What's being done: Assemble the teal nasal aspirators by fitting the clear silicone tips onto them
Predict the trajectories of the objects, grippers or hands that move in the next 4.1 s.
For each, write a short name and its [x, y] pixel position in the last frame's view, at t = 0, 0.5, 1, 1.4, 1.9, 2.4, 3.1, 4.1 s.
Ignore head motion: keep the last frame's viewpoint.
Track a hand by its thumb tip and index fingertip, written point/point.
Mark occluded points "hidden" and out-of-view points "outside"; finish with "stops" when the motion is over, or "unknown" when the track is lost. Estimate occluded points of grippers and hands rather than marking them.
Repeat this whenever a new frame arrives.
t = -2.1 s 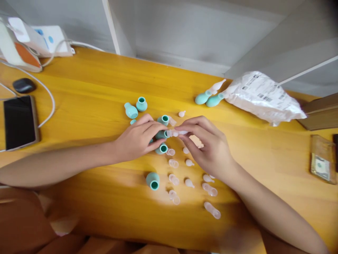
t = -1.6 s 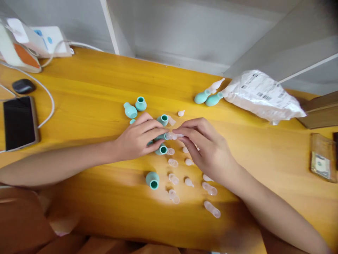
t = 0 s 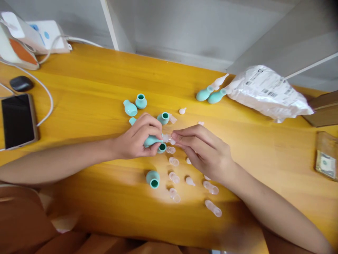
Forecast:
teal aspirator bulb: [151, 141] [151, 143] [150, 144] [151, 146] [151, 149] [152, 150] [181, 137] [228, 99]
clear silicone tip assembly: [170, 139] [170, 140] [170, 142] [169, 145] [167, 146] [167, 147] [210, 126] [246, 89]
teal aspirator bulb: [161, 147] [161, 147] [161, 147] [161, 147] [161, 147] [161, 147] [161, 147] [176, 129]
left hand: [161, 142]/[160, 139] [161, 142]/[160, 141] [162, 144]/[159, 143] [163, 148]/[160, 145] [163, 150]/[161, 148] [162, 151]/[161, 151] [161, 159]/[159, 143] [163, 147]/[168, 147]
right hand: [180, 145]/[169, 141] [180, 146]/[166, 144] [178, 145]/[169, 140] [179, 147]/[170, 145] [179, 153]/[169, 148] [178, 154]/[167, 150] [203, 130]/[206, 119] [243, 94]/[246, 83]

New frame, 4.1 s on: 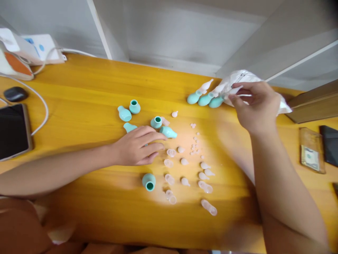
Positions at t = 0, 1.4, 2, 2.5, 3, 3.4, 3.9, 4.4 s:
teal aspirator bulb: [168, 132] [164, 139] [160, 140] [154, 140] stops
translucent pointed silicone tip: [175, 114] [175, 114] [175, 114] [175, 116] [163, 148] [161, 150] [159, 151] [158, 151]
left hand: [157, 150]/[162, 150] [153, 145]/[164, 142] [157, 144]/[157, 137] [152, 143]/[156, 134] [159, 154]/[166, 144] [160, 159]/[162, 158] [161, 155]/[159, 153] [160, 154]/[158, 152]
right hand: [230, 97]/[231, 87] [253, 95]/[256, 82] [183, 125]/[172, 118] [181, 124]/[172, 118] [174, 150]/[164, 143] [171, 162]/[156, 142] [204, 122]/[199, 124] [196, 127]/[194, 130]

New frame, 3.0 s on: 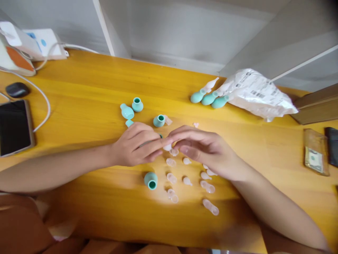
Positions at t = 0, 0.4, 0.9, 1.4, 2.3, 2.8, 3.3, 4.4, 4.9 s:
translucent pointed silicone tip: [167, 147] [165, 148] [162, 150] stops
left hand: [162, 153]/[169, 143] [163, 158]/[165, 157] [164, 153]/[162, 152] [163, 153]/[161, 151] [164, 154]/[160, 152] [164, 155]/[161, 152] [164, 157]/[162, 152] [165, 157]/[162, 152] [165, 156]/[166, 150]
right hand: [178, 149]/[168, 142] [175, 161]/[159, 140] [207, 122]/[202, 123] [199, 126]/[197, 129] [196, 127]/[198, 131] [184, 143]/[181, 144] [168, 156]/[166, 154] [168, 156]/[166, 152] [166, 156]/[165, 150]

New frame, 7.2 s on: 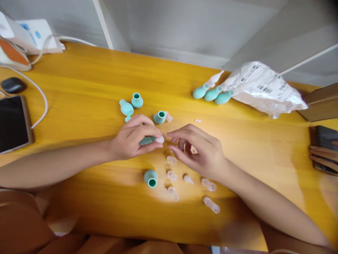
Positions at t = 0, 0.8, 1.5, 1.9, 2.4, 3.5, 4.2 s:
translucent pointed silicone tip: [160, 140] [162, 149] hidden hidden hidden [157, 155] [157, 155]
clear connector tube: [168, 116] [168, 116] [169, 119] [174, 122] [163, 163] [161, 145] [161, 147]
left hand: [164, 146]/[162, 138] [166, 155]/[160, 152] [166, 153]/[162, 155] [165, 158]/[161, 153] [161, 160]/[165, 161] [165, 147]/[161, 143] [166, 155]/[163, 144]
right hand: [170, 149]/[166, 138] [195, 122]/[188, 122] [175, 131]/[165, 126] [180, 124]/[176, 127] [168, 166]/[168, 160] [206, 120]/[207, 122] [168, 151]/[167, 149]

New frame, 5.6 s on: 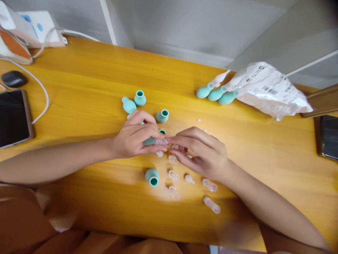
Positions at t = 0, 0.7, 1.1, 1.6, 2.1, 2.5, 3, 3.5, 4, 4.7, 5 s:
translucent pointed silicone tip: [160, 153] [160, 153] [160, 153] [160, 153] [160, 153] [160, 153] [160, 153] [161, 156] [175, 130] [169, 133] [169, 134]
clear connector tube: [162, 141] [161, 140] [161, 136] [162, 140] [161, 138] [162, 136] [154, 134] [156, 130] [156, 132] [157, 134] [157, 135]
left hand: [168, 152]/[164, 139] [168, 151]/[162, 138] [166, 144]/[164, 133] [163, 141]/[167, 138] [162, 139]/[166, 138] [161, 137]/[170, 133] [158, 137]/[160, 132] [159, 131]/[158, 128] [157, 135]/[158, 131] [162, 139]/[161, 132] [162, 140]/[161, 134]
right hand: [171, 151]/[165, 141] [172, 152]/[164, 142] [190, 139]/[184, 125] [226, 112]/[224, 116] [215, 120]/[211, 121] [214, 122]/[209, 122] [157, 159]/[164, 154] [165, 154]/[164, 159] [178, 137]/[178, 129] [175, 135]/[174, 136] [173, 136]/[174, 137]

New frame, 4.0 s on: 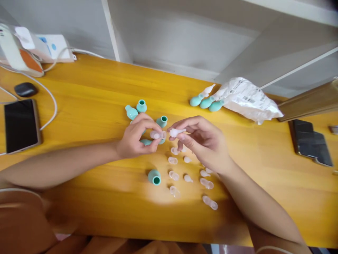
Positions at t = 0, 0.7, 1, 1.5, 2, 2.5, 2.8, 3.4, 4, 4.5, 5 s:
teal aspirator bulb: [161, 140] hidden hidden hidden hidden hidden hidden hidden [160, 138] [160, 144] [160, 147]
translucent pointed silicone tip: [175, 132] [170, 134] [170, 136] [169, 137] [168, 137] [168, 139] [168, 138] [172, 136] [200, 115] [203, 120] [195, 126]
clear connector tube: [158, 135] [159, 136] [159, 137] [159, 138] [159, 138] [159, 140] [159, 140] [162, 138] [193, 121] [196, 127] [187, 131]
left hand: [159, 138]/[161, 133] [163, 141]/[163, 135] [164, 142]/[163, 136] [164, 142]/[165, 136] [165, 142]/[164, 137] [166, 144]/[164, 139] [165, 145]/[163, 138] [168, 147]/[164, 134] [157, 142]/[165, 136] [159, 144]/[166, 142] [165, 150]/[166, 144]
right hand: [177, 137]/[178, 131] [175, 136]/[175, 137] [173, 138]/[174, 137] [174, 138]/[169, 137] [176, 141]/[167, 136] [179, 142]/[166, 138] [172, 141]/[165, 138] [176, 137]/[175, 135] [204, 107]/[199, 115] [209, 108]/[200, 118] [200, 116]/[193, 122]

